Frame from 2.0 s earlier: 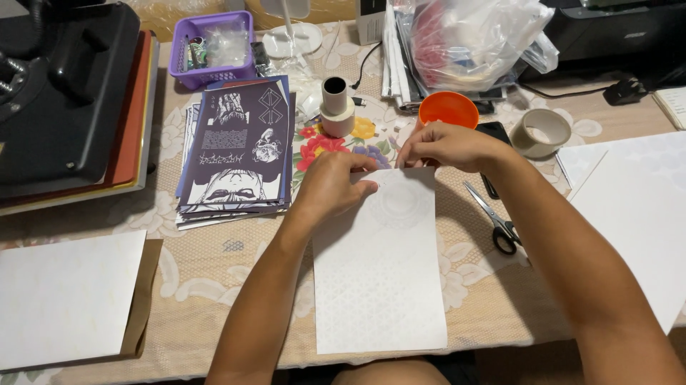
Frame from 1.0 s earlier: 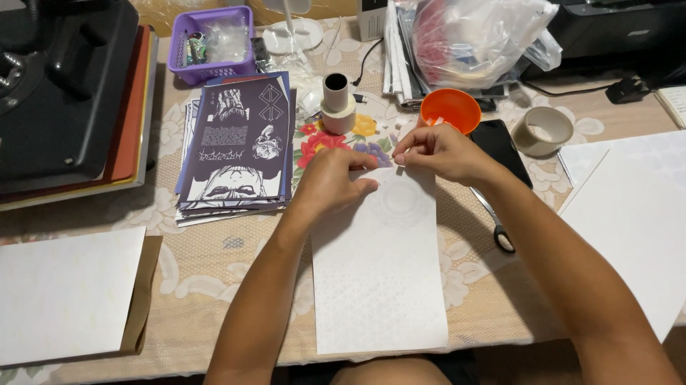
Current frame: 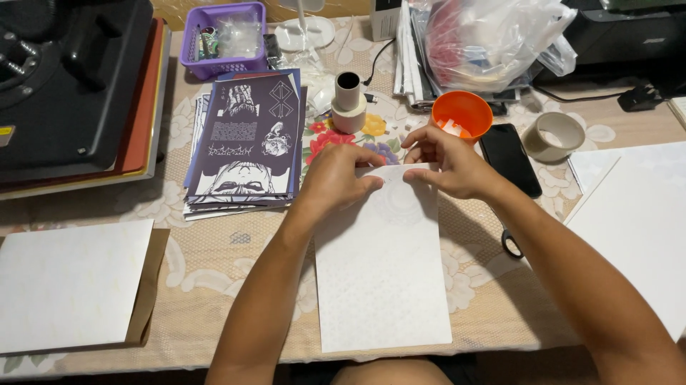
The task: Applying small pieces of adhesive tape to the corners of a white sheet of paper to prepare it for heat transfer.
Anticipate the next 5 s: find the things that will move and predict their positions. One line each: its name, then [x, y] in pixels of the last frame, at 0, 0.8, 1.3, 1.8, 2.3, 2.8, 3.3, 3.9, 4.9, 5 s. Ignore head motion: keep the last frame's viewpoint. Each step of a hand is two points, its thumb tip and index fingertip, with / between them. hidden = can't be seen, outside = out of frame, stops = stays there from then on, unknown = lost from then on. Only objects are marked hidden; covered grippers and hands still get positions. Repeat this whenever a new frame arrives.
white paper sheet with faint print: [382, 253] [384, 255] [371, 226] [345, 179] [375, 212] [393, 231] [388, 248] [377, 244] [400, 257] [402, 264]
left hand: [380, 185]/[382, 163] [352, 178]/[353, 151] [321, 160]/[321, 137] [230, 144]/[216, 136] [269, 278]/[272, 234] [357, 337]/[362, 303] [323, 280]/[323, 242] [324, 164]/[327, 158] [326, 159]/[319, 153] [330, 161]/[321, 159]
right hand: [407, 177]/[403, 146] [417, 169]/[408, 144] [423, 180]/[418, 156] [493, 211]/[463, 173] [470, 198]/[461, 163] [425, 151]/[405, 141] [401, 171]/[380, 155] [406, 166]/[402, 157] [469, 173]/[473, 143] [455, 171]/[455, 146]

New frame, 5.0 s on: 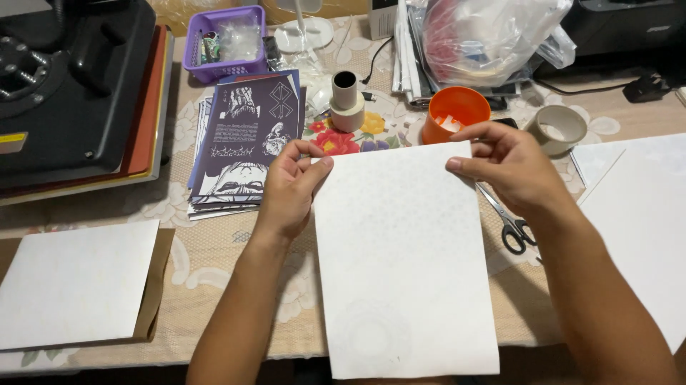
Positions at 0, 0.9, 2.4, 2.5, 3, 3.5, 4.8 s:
left hand: [329, 159]/[319, 157] [341, 175]/[338, 169] [348, 184]/[334, 170] [354, 182]/[339, 173] [356, 180]/[351, 173] [342, 179]/[339, 179] [372, 190]/[367, 190]
right hand: [453, 166]/[453, 141] [428, 178]/[432, 156] [562, 243]/[570, 223] [568, 246]/[576, 231] [447, 125]/[441, 115] [450, 123]/[446, 117] [453, 110]/[445, 105]

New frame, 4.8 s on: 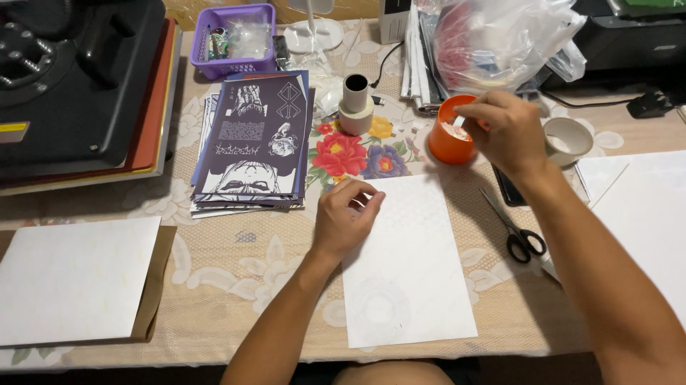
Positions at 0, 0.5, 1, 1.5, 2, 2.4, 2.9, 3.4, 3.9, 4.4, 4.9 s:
small adhesive tape strip: [459, 122] [407, 199] [410, 203] [400, 197] [402, 196] [403, 199] [444, 171] [421, 188] [421, 178] [429, 174] [447, 159]
left hand: [381, 196]/[376, 196] [404, 208]/[410, 206] [404, 210]/[413, 208] [395, 200]/[402, 201] [397, 199]/[403, 201] [399, 201]/[401, 203] [403, 135]/[400, 137] [372, 200]/[359, 177] [360, 229]/[354, 185] [367, 231]/[354, 182] [370, 212]/[359, 172]
right hand: [464, 120]/[457, 115] [413, 181]/[406, 191] [415, 187]/[408, 193] [404, 205]/[401, 193] [406, 199]/[402, 197] [409, 199]/[405, 200] [452, 162]/[447, 163] [425, 181]/[431, 198] [433, 171]/[430, 185] [442, 166]/[430, 177] [458, 153]/[434, 162]

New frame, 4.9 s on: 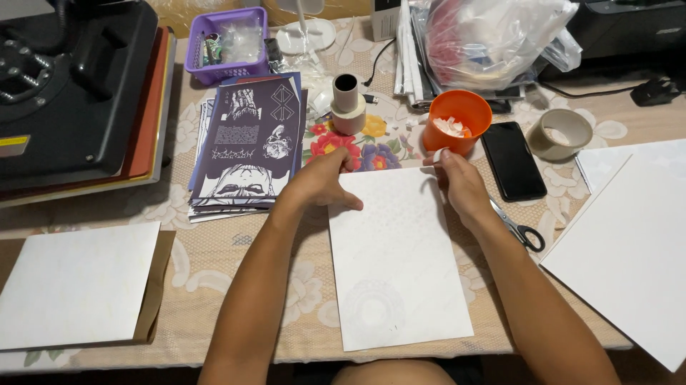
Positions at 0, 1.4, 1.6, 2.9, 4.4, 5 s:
small adhesive tape strip: [436, 156] [378, 129] [370, 132] [361, 155] [348, 165] [354, 164]
left hand: [360, 213]/[349, 173] [347, 175]/[342, 166] stops
right hand: [447, 150]/[424, 160] [367, 139]/[374, 136] [363, 148]/[367, 145] [364, 148]/[363, 152] [365, 189]/[346, 162] [356, 163]/[339, 140]

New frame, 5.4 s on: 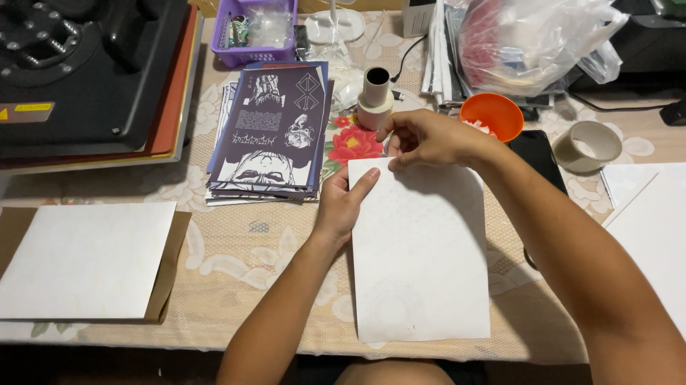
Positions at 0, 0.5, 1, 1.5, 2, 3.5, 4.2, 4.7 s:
white paper sheet with faint print: [419, 248] [420, 248] [422, 243] [415, 268] [393, 263] stops
small adhesive tape strip: hidden hidden hidden hidden hidden [469, 137] [441, 171] [444, 174]
left hand: [380, 169]/[375, 171] [382, 169]/[378, 174] [390, 178]/[386, 177] [373, 213]/[371, 200] [344, 206]/[342, 206] [444, 168]/[441, 140] [435, 173]/[441, 169] [439, 177]/[443, 174]
right hand: [393, 171]/[379, 147] [393, 167]/[380, 146] [396, 167]/[382, 148] [459, 104]/[459, 95] [472, 134]/[469, 128] [486, 132]/[487, 133] [465, 165]/[449, 164] [471, 165]/[453, 170]

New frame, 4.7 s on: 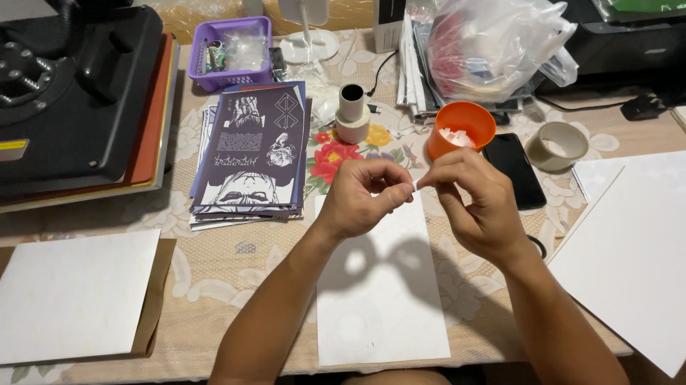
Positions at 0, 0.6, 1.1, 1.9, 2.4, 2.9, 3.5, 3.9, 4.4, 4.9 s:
small adhesive tape strip: [415, 186] [415, 194] [447, 169] [418, 229] [429, 220] [443, 206] [465, 204] [465, 213] [482, 210] [476, 208]
left hand: [411, 189]/[415, 185] [416, 191]/[416, 188] [407, 188]/[410, 188] [380, 158]/[376, 161] [370, 244]/[360, 192] [368, 243]/[362, 197] [379, 243]/[377, 188] [380, 237]/[369, 191] [349, 201]/[350, 189] [355, 202]/[350, 199]
right hand: [439, 175]/[422, 182] [416, 199]/[420, 182] [471, 164]/[464, 160] [427, 219]/[421, 223] [440, 207]/[430, 215] [453, 198]/[432, 205] [471, 192]/[433, 200] [467, 204]/[429, 211] [483, 197]/[435, 198] [483, 197]/[448, 193]

